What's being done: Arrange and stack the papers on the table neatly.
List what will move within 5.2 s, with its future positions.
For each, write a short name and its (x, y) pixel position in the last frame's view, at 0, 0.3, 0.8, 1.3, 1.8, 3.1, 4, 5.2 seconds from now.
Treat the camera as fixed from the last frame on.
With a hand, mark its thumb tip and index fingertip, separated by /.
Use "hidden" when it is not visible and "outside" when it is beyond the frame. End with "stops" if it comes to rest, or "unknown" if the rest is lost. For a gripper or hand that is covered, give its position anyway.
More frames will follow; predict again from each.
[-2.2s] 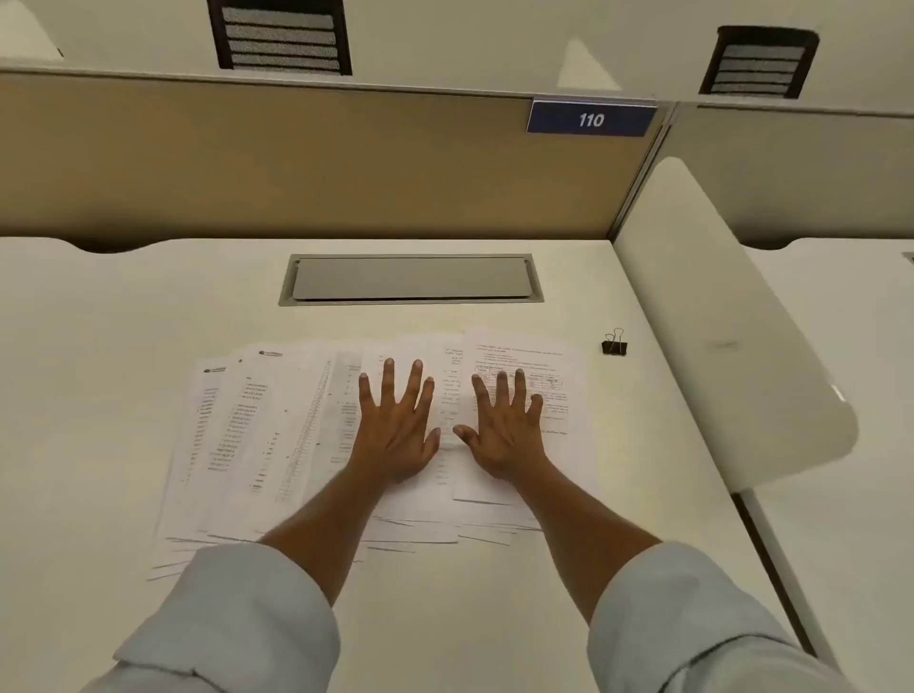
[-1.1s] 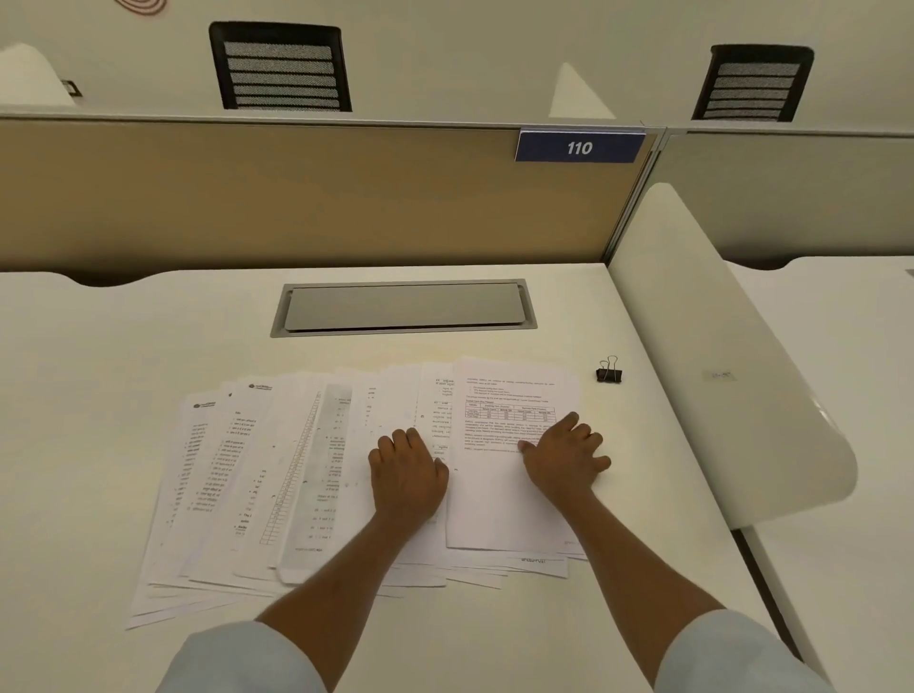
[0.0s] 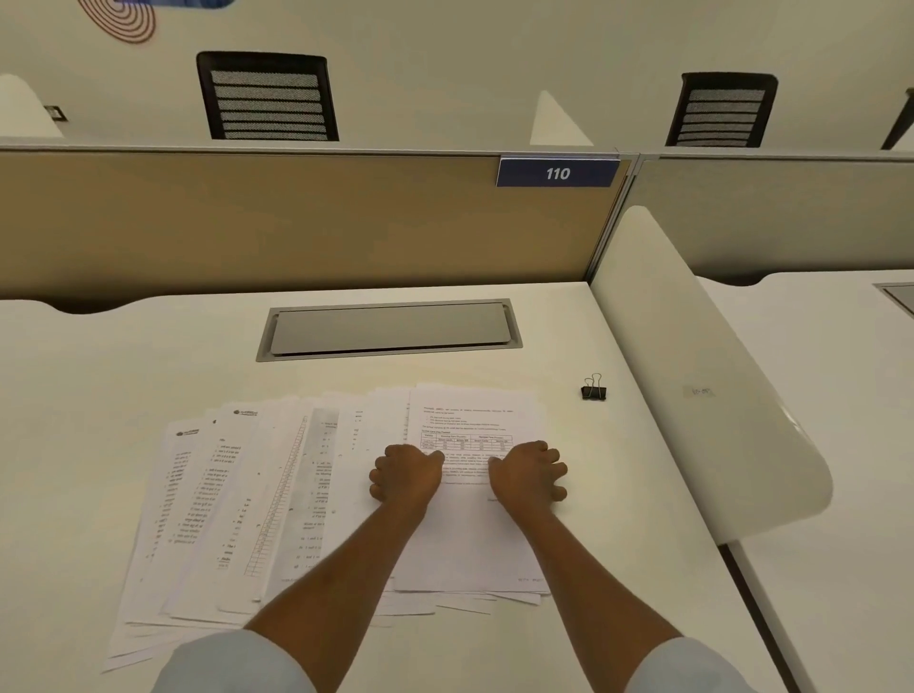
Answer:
stack of printed papers: (466, 493) (467, 493) (463, 488) (440, 491) (427, 493) (407, 505) (385, 503) (365, 507)
left hand: (438, 455)/(402, 462) (432, 463)/(414, 464) (422, 466)/(411, 456) (391, 473)/(377, 467) (392, 465)/(358, 457) (374, 476)/(348, 451) (353, 490)/(354, 449) (330, 474)/(316, 454)
right hand: (496, 460)/(536, 459) (506, 461)/(529, 463) (511, 453)/(533, 445) (498, 468)/(499, 457) (479, 459)/(496, 445) (461, 468)/(471, 451) (433, 464)/(436, 448) (416, 466)/(427, 436)

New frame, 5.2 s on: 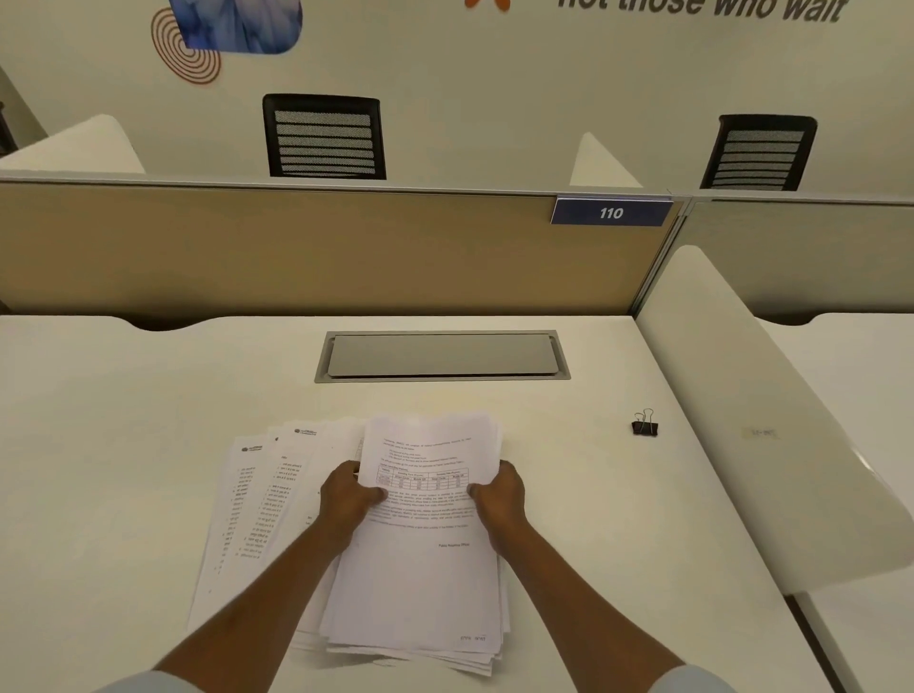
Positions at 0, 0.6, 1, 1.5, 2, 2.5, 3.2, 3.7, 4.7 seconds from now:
stack of printed papers: (423, 532) (408, 531) (390, 536) (375, 531) (369, 532) (364, 525) (355, 536) (344, 538) (328, 543)
left hand: (389, 496)/(374, 476) (373, 496)/(357, 489) (353, 495)/(343, 482) (337, 498)/(333, 472) (336, 494)/(332, 474) (327, 490)/(328, 468) (312, 487)/(303, 471) (312, 494)/(300, 465) (284, 501)/(270, 487)
right hand: (474, 493)/(483, 464) (459, 489)/(464, 477) (441, 496)/(448, 482) (432, 497)/(433, 473) (436, 504)/(435, 487) (406, 486)/(416, 474) (401, 492)/(421, 472) (400, 499)/(418, 482) (384, 493)/(385, 481)

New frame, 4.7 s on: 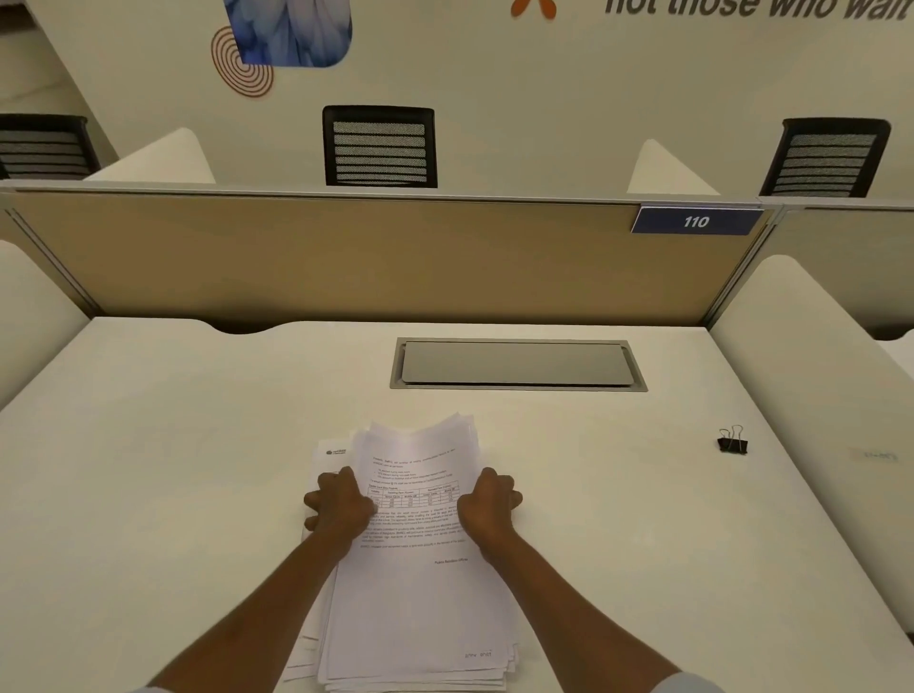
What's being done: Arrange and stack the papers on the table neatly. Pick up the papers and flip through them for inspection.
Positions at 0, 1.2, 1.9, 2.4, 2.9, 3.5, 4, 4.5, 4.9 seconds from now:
stack of printed papers: (418, 550) (443, 514) (518, 430) (529, 437) (526, 454) (538, 456) (538, 460) stops
left hand: (372, 506)/(358, 491) (409, 491)/(405, 448) (468, 436)/(463, 398) (484, 437)/(473, 397) (496, 452)/(480, 420) (474, 328)/(449, 358) (452, 343)/(427, 351) (511, 454)/(477, 423) (510, 459)/(490, 435)
right hand: (474, 502)/(472, 490) (495, 467)/(492, 446) (581, 433)/(593, 406) (591, 436)/(606, 415) (577, 453)/(585, 434) (583, 465)/(586, 449) (581, 466)/(585, 442) (578, 474)/(575, 445) (574, 468)/(577, 453)

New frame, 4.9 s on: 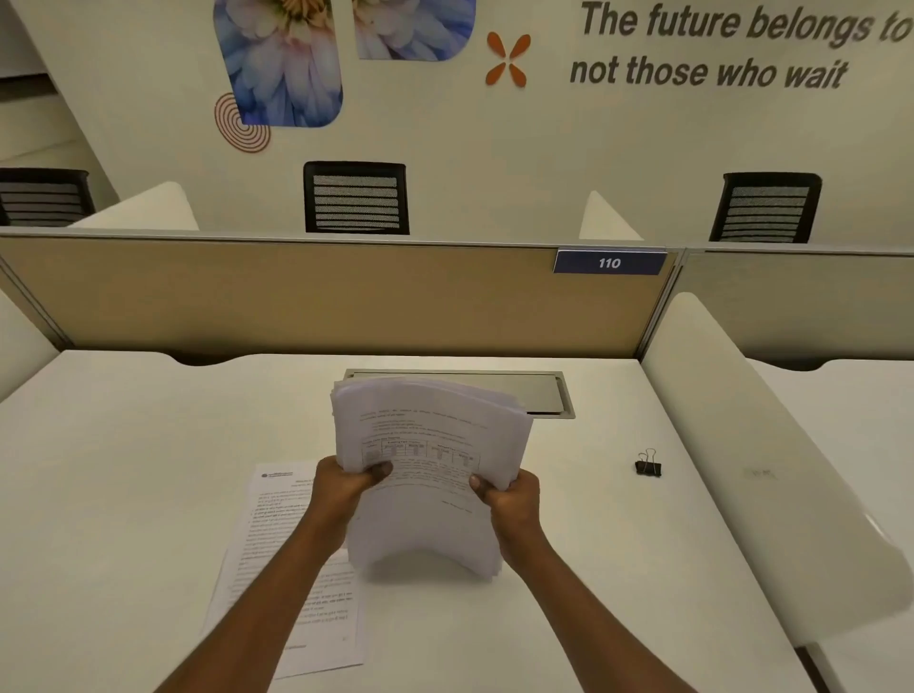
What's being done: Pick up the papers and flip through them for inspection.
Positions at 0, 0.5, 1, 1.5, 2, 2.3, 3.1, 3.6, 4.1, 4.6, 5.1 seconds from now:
stack of printed papers: (427, 476) (427, 483) (420, 478) (419, 484) (422, 482) (425, 483) (372, 489) (336, 553) (311, 570) (293, 567) (287, 566)
printed sheet with logo: (283, 564) (283, 564) (283, 564) (283, 564) (283, 564) (283, 564) (283, 564) (283, 564) (215, 558) hidden hidden
left hand: (400, 471)/(389, 450) (394, 494)/(381, 481) (391, 464)/(376, 445) (392, 467)/(377, 451) (399, 476)/(380, 453) (397, 484)/(385, 461) (346, 472)/(332, 458) (280, 521)/(287, 514) (260, 542)/(256, 540) (248, 535)/(225, 533) (266, 533)/(258, 513)
right hand: (466, 482)/(469, 468) (471, 489)/(471, 482) (505, 413)/(494, 413) (509, 378)/(501, 412) (511, 389)/(498, 402) (503, 425)/(495, 416) (404, 463)/(411, 450) (368, 521)/(375, 508) (352, 532)/(354, 527) (337, 534)/(338, 528) (331, 527)/(345, 521)

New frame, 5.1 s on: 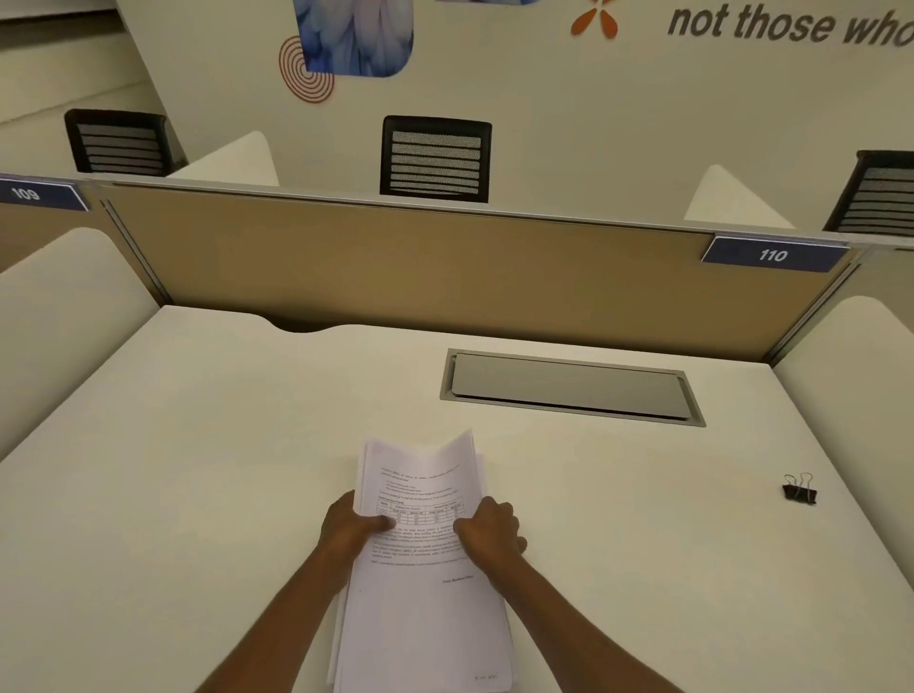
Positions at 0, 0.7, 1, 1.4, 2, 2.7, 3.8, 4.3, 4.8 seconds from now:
stack of printed papers: (421, 563) (470, 521) (527, 479) (565, 489) (573, 481) (577, 483) (575, 486) (582, 489) (588, 492)
left hand: (402, 527)/(386, 502) (436, 508)/(445, 470) (492, 467)/(498, 428) (534, 482)/(519, 449) (508, 372)/(495, 400) (500, 365)/(505, 409) (555, 466)/(534, 437) (542, 463)/(530, 443) (545, 470)/(533, 441)
right hand: (464, 526)/(472, 518) (524, 489)/(534, 472) (581, 472)/(578, 447) (611, 500)/(615, 486) (611, 497)/(611, 481) (609, 503)/(608, 479) (616, 506)/(614, 492) (672, 472)/(659, 457) (698, 407)/(694, 399)

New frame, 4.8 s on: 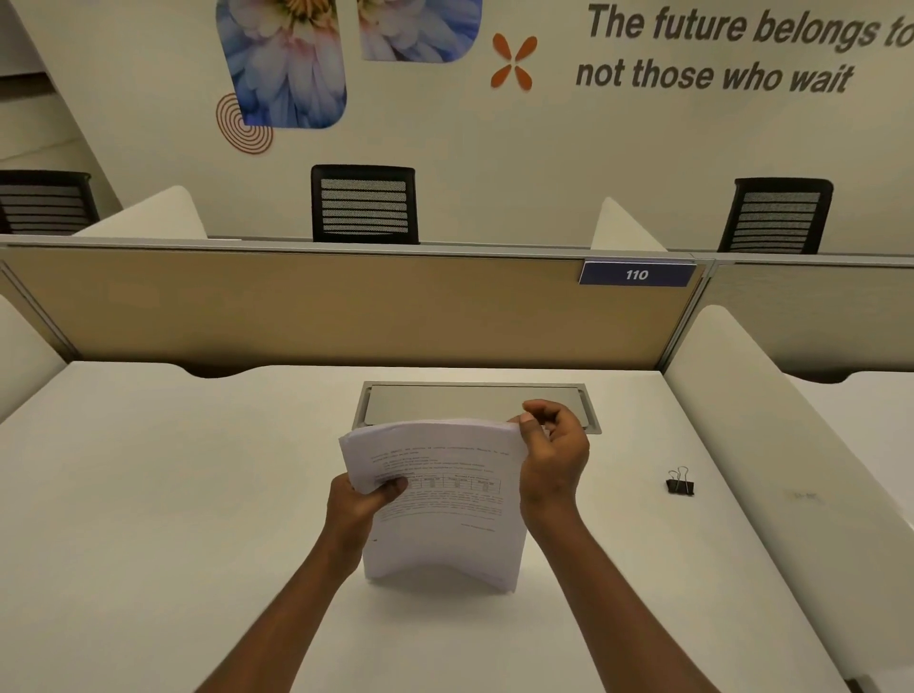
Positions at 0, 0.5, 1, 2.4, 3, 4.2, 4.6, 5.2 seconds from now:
stack of printed papers: (441, 502) (442, 500) (440, 498) (498, 519) (466, 501) stops
left hand: (408, 486)/(402, 459) (407, 485)/(405, 463) (406, 484)/(402, 462) (427, 492)/(417, 489) (397, 493)/(392, 484) (407, 510)/(397, 492) (400, 516)/(396, 495) (399, 510)/(392, 492)
right hand: (526, 413)/(523, 406) (531, 421)/(535, 408) (483, 521)/(486, 497) (511, 467)/(511, 462) (560, 530)/(541, 493) (530, 530)/(540, 514) (530, 532)/(540, 524) (530, 537)/(542, 530)

